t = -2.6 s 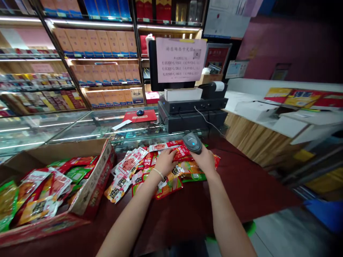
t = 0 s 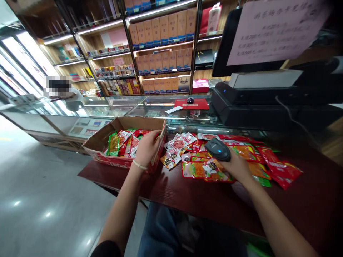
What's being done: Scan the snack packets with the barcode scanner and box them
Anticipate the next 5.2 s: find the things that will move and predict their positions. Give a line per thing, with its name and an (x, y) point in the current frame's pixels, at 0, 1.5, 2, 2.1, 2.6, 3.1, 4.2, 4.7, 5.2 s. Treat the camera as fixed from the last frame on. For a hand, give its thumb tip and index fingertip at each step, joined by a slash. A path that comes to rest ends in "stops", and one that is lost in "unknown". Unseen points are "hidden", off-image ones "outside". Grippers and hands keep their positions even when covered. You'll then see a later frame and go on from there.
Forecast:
black barcode scanner: (218, 150) (214, 158) (213, 156) (216, 153) (209, 146) (199, 144) (217, 142) (213, 145) (211, 146)
white and red snack packet: (185, 141) (184, 140) (186, 140) (187, 140) (146, 120) (138, 142) stops
white and red snack packet: (176, 144) (176, 144) (176, 144) (176, 144) (176, 144) (176, 144) (186, 138) (191, 147) (195, 150)
left hand: (161, 138)/(164, 132) (180, 138)/(180, 138) (184, 139)/(182, 138) (186, 138)/(183, 136) (145, 128)/(145, 120) (162, 140)/(165, 133) (180, 137)/(181, 136) (188, 142)/(189, 141) (190, 146)/(191, 140)
right hand: (217, 159)/(219, 148) (217, 165)/(216, 154) (216, 165)/(215, 153) (217, 161)/(217, 150) (208, 154)/(210, 142) (200, 153)/(202, 142) (215, 148)/(221, 143) (210, 152)/(214, 142) (210, 154)/(212, 144)

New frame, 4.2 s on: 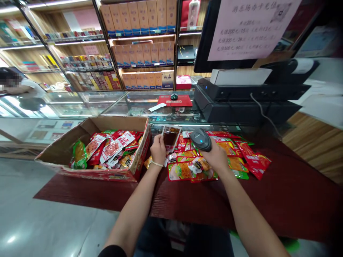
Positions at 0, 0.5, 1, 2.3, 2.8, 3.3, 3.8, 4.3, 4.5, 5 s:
black barcode scanner: (201, 141) (197, 144) (195, 146) (183, 142) (211, 146) (218, 146) (214, 139) (197, 154) (198, 154) (201, 149)
white and red snack packet: (170, 138) (176, 147) (180, 149) (112, 148) stops
small orange and white snack packet: hidden hidden hidden (158, 170) (158, 170) (213, 162) (181, 146) (174, 142) (174, 142) (143, 131)
left hand: (164, 138)/(164, 136) (172, 142)/(173, 140) (175, 146)/(176, 140) (141, 150)/(147, 141) (192, 165)/(192, 158) (201, 169)/(204, 158) (176, 144)/(177, 143) (171, 141)/(171, 139) (172, 141)/(171, 139) (140, 133)/(139, 125)
right hand: (199, 147)/(204, 141) (195, 152)/(198, 141) (195, 154)/(196, 143) (181, 152)/(185, 139) (210, 155)/(213, 145) (215, 154)/(218, 144) (210, 149)/(216, 140) (198, 165)/(197, 150) (198, 163)/(198, 150) (201, 157)/(203, 147)

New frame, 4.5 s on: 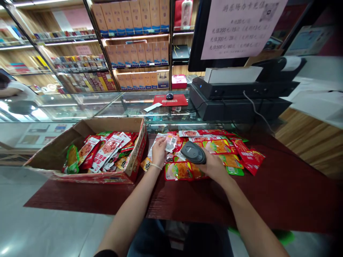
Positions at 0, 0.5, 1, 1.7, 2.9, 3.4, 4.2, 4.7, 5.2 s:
black barcode scanner: (193, 153) (196, 148) (184, 144) (206, 143) (200, 146) (174, 134) (185, 141) (201, 148) (202, 149)
small orange and white snack packet: (170, 142) (136, 131) (118, 145) hidden hidden hidden hidden hidden hidden
small orange and white snack packet: hidden hidden hidden (186, 151) (173, 138) (110, 143) hidden hidden hidden
left hand: (168, 141)/(167, 139) (134, 134)/(132, 126) (118, 145)/(120, 137) (187, 156)/(184, 147) (174, 140)/(172, 135) (103, 138)/(106, 126) (160, 155)/(166, 149) (184, 180)/(186, 162) (181, 177)/(181, 164)
right hand: (194, 162)/(194, 148) (197, 156)/(199, 146) (185, 153)/(186, 142) (206, 150)/(210, 142) (199, 154)/(200, 144) (174, 143)/(176, 131) (185, 150)/(188, 137) (202, 156)/(204, 146) (202, 159)/(206, 147)

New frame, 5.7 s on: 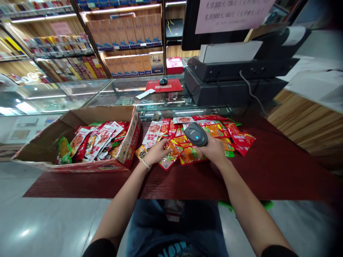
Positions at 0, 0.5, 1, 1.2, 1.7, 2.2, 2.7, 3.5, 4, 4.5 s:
black barcode scanner: (196, 135) (196, 137) (196, 137) (191, 141) (194, 138) (158, 128) (168, 131) (185, 136) (188, 134) (189, 134)
orange snack packet with red border: (170, 155) (158, 141) (163, 139) (163, 138) (163, 133) (85, 133) (75, 145) stops
small orange and white snack packet: hidden (163, 153) (163, 153) (163, 153) (163, 153) (163, 153) (163, 153) (167, 149) (163, 138) (157, 141)
left hand: (172, 150)/(171, 144) (159, 133)/(164, 133) (165, 136)/(167, 132) (167, 137)/(166, 133) (163, 131)/(161, 125) (84, 134)/(76, 119) (128, 150)/(133, 140) (168, 155)/(170, 143) (159, 132)/(157, 130) (155, 127)/(162, 129)
right hand: (195, 144)/(199, 135) (194, 145)/(197, 137) (195, 145)/(197, 137) (191, 149)/(192, 137) (194, 145)/(194, 135) (160, 138)/(158, 130) (168, 141)/(167, 131) (184, 144)/(186, 135) (187, 141)/(189, 132) (188, 141)/(190, 134)

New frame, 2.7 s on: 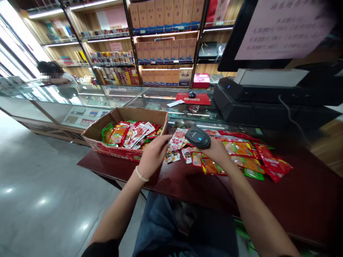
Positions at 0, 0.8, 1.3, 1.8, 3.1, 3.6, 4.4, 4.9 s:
black barcode scanner: (198, 138) (212, 146) (216, 145) (217, 145) (210, 149) (200, 142) (199, 145) (202, 145)
small orange and white snack packet: (187, 154) (190, 155) (191, 143) (186, 145) (185, 142) (133, 120) (126, 137) (126, 137)
small orange and white snack packet: (168, 156) (168, 156) (168, 156) (168, 156) (168, 156) (168, 156) (167, 152) (178, 152)
left hand: (168, 145)/(173, 138) (192, 161)/(194, 150) (190, 137)/(187, 135) (186, 132)/(192, 136) (190, 133)/(189, 131) (142, 126)/(140, 114) (180, 162)/(181, 151) (177, 161)/(182, 150)
right hand: (197, 146)/(197, 138) (211, 153)/(213, 146) (214, 151)/(217, 143) (215, 152)/(217, 145) (211, 156)/(210, 146) (200, 150)/(200, 141) (199, 153)/(200, 144) (202, 153)/(204, 145)

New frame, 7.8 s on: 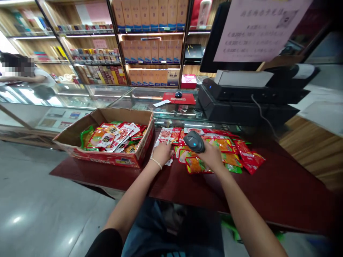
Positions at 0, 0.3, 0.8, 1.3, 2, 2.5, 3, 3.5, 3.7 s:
black barcode scanner: (195, 142) (193, 145) (199, 144) (193, 149) (198, 145) (172, 131) (183, 131) (194, 140) (195, 141)
small orange and white snack packet: (169, 158) (171, 147) (173, 140) (174, 141) (174, 139) (115, 122) (109, 137) stops
left hand: (175, 153)/(172, 148) (175, 157)/(170, 152) (175, 136)/(177, 134) (176, 140)/(174, 136) (177, 135)/(176, 133) (120, 124)/(123, 116) (155, 131)/(160, 126) (176, 143)/(173, 135) (175, 144)/(178, 136)
right hand: (194, 150)/(196, 141) (195, 152)/(196, 144) (199, 151)/(202, 142) (194, 156)/(196, 144) (199, 152)/(201, 142) (174, 139)/(175, 133) (184, 138)/(187, 131) (195, 146)/(197, 140) (196, 148)/(198, 143)

